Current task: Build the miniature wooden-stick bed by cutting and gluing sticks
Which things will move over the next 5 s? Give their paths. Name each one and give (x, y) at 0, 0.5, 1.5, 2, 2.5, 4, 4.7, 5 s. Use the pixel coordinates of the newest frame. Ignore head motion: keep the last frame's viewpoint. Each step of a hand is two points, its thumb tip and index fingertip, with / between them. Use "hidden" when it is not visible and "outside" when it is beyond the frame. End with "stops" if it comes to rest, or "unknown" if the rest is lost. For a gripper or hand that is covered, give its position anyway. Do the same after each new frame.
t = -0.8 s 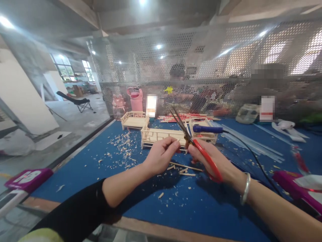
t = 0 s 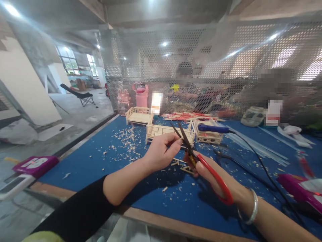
red and yellow scissors: (194, 156) (197, 158) (215, 156) (232, 166) (238, 168) stops
long wooden-stick bed frame: (170, 134) (170, 134) (170, 134) (170, 134) (170, 126) (171, 137) stops
short wooden stick piece: (181, 138) (184, 140) (155, 116) hidden hidden hidden (192, 132) (189, 133)
left hand: (181, 140)/(178, 150) (184, 142)/(178, 151) (157, 119)/(159, 126) (148, 121)/(146, 125) unknown
right hand: (191, 163)/(190, 168) (196, 172)/(197, 172) (205, 167)/(221, 180) (235, 173)/(256, 187) (190, 139)/(189, 135) (190, 149)/(194, 147) (183, 138)/(177, 137) (185, 137)/(181, 138)

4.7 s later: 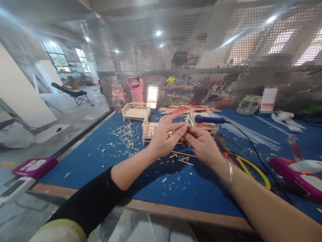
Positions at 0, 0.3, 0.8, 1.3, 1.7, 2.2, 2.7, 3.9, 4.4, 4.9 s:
short wooden stick piece: (187, 125) (184, 126) (178, 134) (178, 134) (178, 134) (179, 134) (179, 134) hidden hidden hidden
left hand: (185, 127)/(191, 126) (182, 131)/(188, 128) (179, 132)/(184, 133) (159, 124)/(162, 110) (163, 130)/(178, 114) (173, 134)/(186, 118) (176, 116)/(184, 110) (141, 115)/(142, 112) (142, 116)/(143, 114) (147, 120)/(146, 117)
right hand: (179, 132)/(173, 131) (181, 130)/(177, 132) (179, 135)/(178, 137) (179, 135)/(178, 137) (178, 135)/(177, 138) (179, 136)/(177, 139) (180, 136)/(177, 140) stops

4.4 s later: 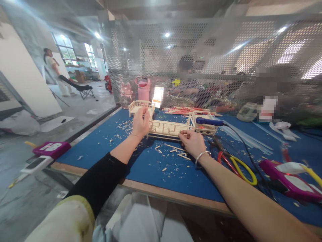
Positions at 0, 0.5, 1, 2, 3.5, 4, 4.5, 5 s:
left hand: (148, 111)/(149, 110) (152, 116)/(151, 113) (151, 116)/(151, 113) (144, 110)/(148, 112) (147, 121)/(147, 116) (179, 135)/(180, 137) (176, 132)/(175, 135) (178, 132)/(176, 134)

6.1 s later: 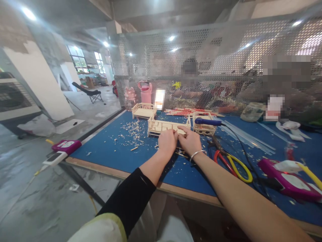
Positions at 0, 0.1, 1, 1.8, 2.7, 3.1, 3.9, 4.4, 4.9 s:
left hand: (176, 132)/(175, 134) (176, 133)/(175, 134) (167, 142)/(167, 146) (168, 144)/(168, 148) (169, 145)/(169, 150) (166, 125)/(176, 108) (175, 131)/(185, 123) stops

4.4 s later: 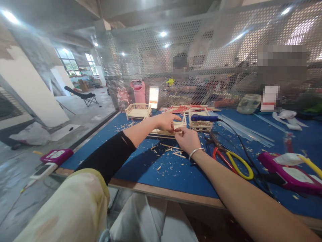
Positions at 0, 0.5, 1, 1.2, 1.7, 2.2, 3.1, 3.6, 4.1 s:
short wooden stick piece: (178, 132) (178, 131) (177, 131) (176, 132) (174, 132) (173, 133) (171, 132) (176, 131) (177, 130)
left hand: (171, 132)/(181, 121) (172, 132)/(181, 119) (176, 131)/(180, 120) (167, 113)/(168, 108) (166, 126)/(170, 122) (170, 134)/(172, 129) (173, 132)/(174, 133) (179, 130)/(181, 129) (179, 133)/(179, 127)
right hand: (178, 134)/(174, 131) (178, 134)/(174, 132) (174, 132)/(172, 133) (170, 132)/(168, 136) (171, 132)/(168, 137) (172, 133)/(169, 140) (192, 130)/(188, 129) (187, 140)/(185, 137) (186, 139)/(185, 138)

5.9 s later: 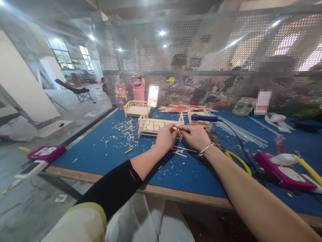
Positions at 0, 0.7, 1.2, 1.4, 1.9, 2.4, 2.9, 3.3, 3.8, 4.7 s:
short wooden stick piece: (175, 128) (175, 129) (174, 130) (161, 117) (159, 119) (159, 121) (159, 121) (161, 121) (164, 123) (171, 130)
blue hot glue gun: (203, 118) (200, 118) (203, 110) (220, 111) (197, 129) (195, 128) (197, 129) (209, 110) (199, 116) (198, 116)
left hand: (176, 132)/(177, 127) (177, 132)/(178, 127) (179, 130)/(180, 127) (166, 117)/(167, 114) (163, 116)/(164, 114) (164, 118)/(165, 116) (165, 119)/(166, 117) (166, 119)/(167, 117) (171, 122)/(171, 122) (175, 129)/(175, 128)
right hand: (180, 131)/(174, 129) (201, 118)/(199, 112) (203, 119)/(202, 118) (213, 115)/(210, 118) (198, 136)/(199, 141) (197, 135)/(198, 138) (200, 135)/(200, 137) (208, 115)/(209, 110) (199, 120)/(196, 116) (193, 119)/(190, 116)

